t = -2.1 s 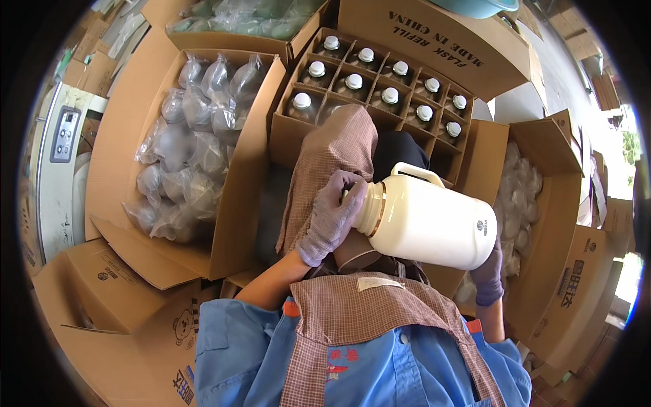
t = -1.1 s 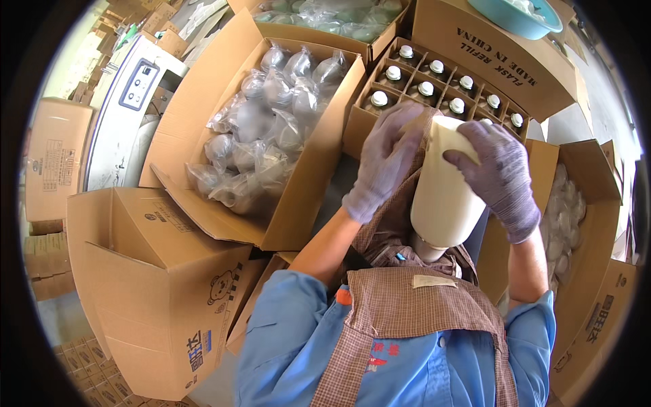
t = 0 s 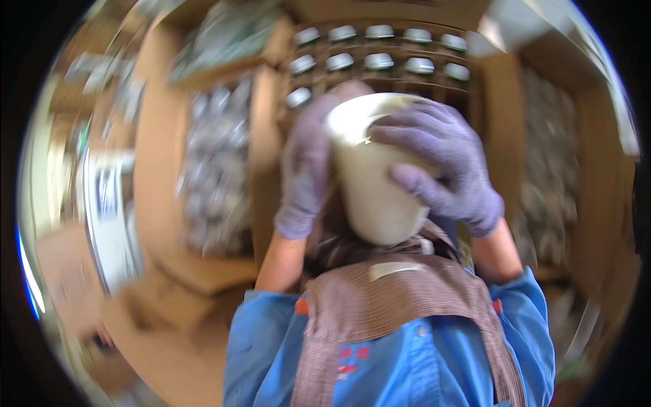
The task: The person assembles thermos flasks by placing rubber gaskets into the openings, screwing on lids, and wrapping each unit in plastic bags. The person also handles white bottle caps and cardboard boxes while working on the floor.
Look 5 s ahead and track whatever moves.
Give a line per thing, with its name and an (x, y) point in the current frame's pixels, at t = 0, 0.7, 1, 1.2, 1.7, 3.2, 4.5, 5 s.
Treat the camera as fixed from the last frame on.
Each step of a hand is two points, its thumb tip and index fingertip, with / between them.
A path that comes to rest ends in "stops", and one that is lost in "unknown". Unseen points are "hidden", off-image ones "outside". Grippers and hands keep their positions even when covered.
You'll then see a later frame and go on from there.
cream thermos flask body: (378, 168) (414, 156) (394, 179) (366, 196) (352, 221) (380, 185) (373, 186) (364, 194)
beige cup lid: hidden hidden hidden (342, 269) (339, 297) hidden hidden hidden
round beige screw base with black center: hidden (314, 291) (316, 298) (315, 300) (255, 165) (378, 109) (367, 109) (358, 119)
left hand: (335, 141)/(354, 133) (328, 286)/(316, 291) (333, 287)/(318, 288) (326, 296)/(315, 293) (231, 193)/(232, 173) (346, 146)/(357, 100) (292, 76)/(322, 63) (308, 92)/(336, 83)
right hand: (399, 166)/(401, 125) (445, 102)/(436, 87) (420, 132)/(423, 112) (375, 156)/(382, 135) (332, 164)/(289, 109) (432, 136)/(400, 95) (439, 113)/(404, 70) (383, 239)/(342, 158)

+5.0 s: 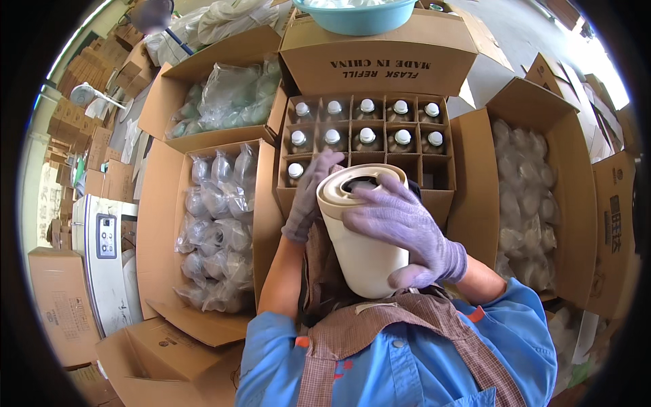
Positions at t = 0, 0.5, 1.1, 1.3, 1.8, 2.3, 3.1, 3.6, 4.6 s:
cream thermos flask body: (368, 249) (380, 242) (374, 247) (381, 246) (384, 247) (426, 274) (404, 285) (420, 278) (380, 247)
beige cup lid: hidden hidden hidden hidden hidden (357, 286) (344, 280) (351, 259) (374, 181)
round beige screw base with black center: (362, 190) (377, 184) (367, 189) (379, 187) (396, 200) (482, 269) (458, 293) (474, 292) hidden
left hand: (318, 166)/(339, 158) (342, 179)/(353, 146) (303, 147)/(330, 140) (328, 170)/(347, 147) (356, 152)/(407, 160) (398, 239)/(395, 226) (385, 285)/(390, 276) (344, 270)/(329, 256) (246, 284)/(234, 284)
right hand: (388, 281)/(354, 222) (411, 154)/(393, 141) (413, 226)/(378, 184) (407, 181)/(385, 165) (416, 209)/(400, 194) (486, 282)/(484, 261) (460, 286)/(459, 284) (465, 291)/(460, 277) (386, 164)/(386, 157)

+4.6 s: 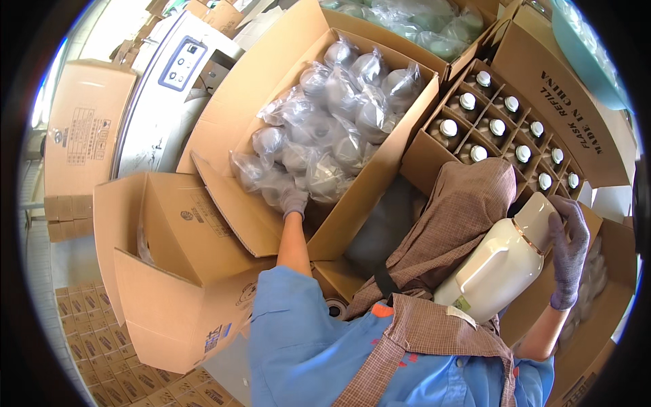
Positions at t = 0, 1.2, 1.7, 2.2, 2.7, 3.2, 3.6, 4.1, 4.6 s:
cream thermos flask body: (492, 273) (492, 269) (492, 269) (492, 269) (492, 269) (492, 269) (492, 269) (491, 276) (542, 369)
beige cup lid: (536, 219) (541, 223) (541, 223) (541, 223) (541, 223) (541, 223) (541, 223) (535, 235) (557, 401)
clear plastic bag: (283, 191) (495, 114) (524, 131) (540, 171) (551, 196) (536, 238) (510, 252) (524, 290) (546, 377)
left hand: (303, 191)/(290, 184) (503, 11)/outside (504, 100)/(498, 110) (514, 152)/(511, 146) (500, 178)/(487, 183) (472, 248)/(481, 241) (423, 305)/(441, 305) (407, 324)/(422, 314) (482, 304)/(493, 297)
right hand: (553, 214)/(552, 206) (506, 83)/(499, 100) (515, 141)/(516, 122) (560, 145)/(538, 136) (552, 233)/(556, 217) (516, 287)/(526, 279) (464, 332)/(469, 323) (509, 265)/(539, 246) (525, 400)/(532, 406)

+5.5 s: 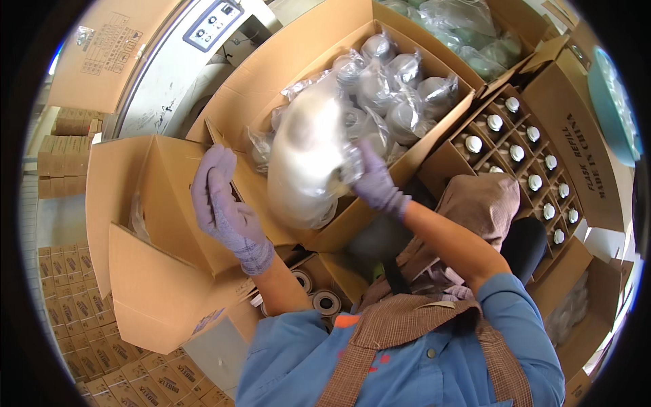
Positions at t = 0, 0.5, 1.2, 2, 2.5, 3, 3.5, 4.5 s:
cream thermos flask body: (305, 163) (317, 219) (317, 211) stops
clear plastic bag: (307, 158) (317, 218) (317, 211) stops
light gray thermos flask body: (293, 185) (293, 185) (293, 185) (263, 184) (493, 164) (507, 273) (549, 281) (516, 251)
light gray cup lid: hidden hidden (313, 162) (479, 197) (463, 272) (443, 296) (443, 296) hidden
left hand: (215, 176)/(214, 153) (302, 161)/(288, 151) (318, 167)/(315, 153) (305, 166)/(288, 157) (422, 161)/(438, 166) (475, 263)/(485, 240) (496, 195)/(491, 175) (514, 200)/(510, 207)
right hand: (338, 168)/(344, 149) (340, 225)/(332, 219) (328, 159)/(319, 148) (506, 223)/(501, 201) (503, 350)/(519, 303) (513, 346)/(537, 321) (530, 321)/(551, 309) (478, 183)/(479, 168)

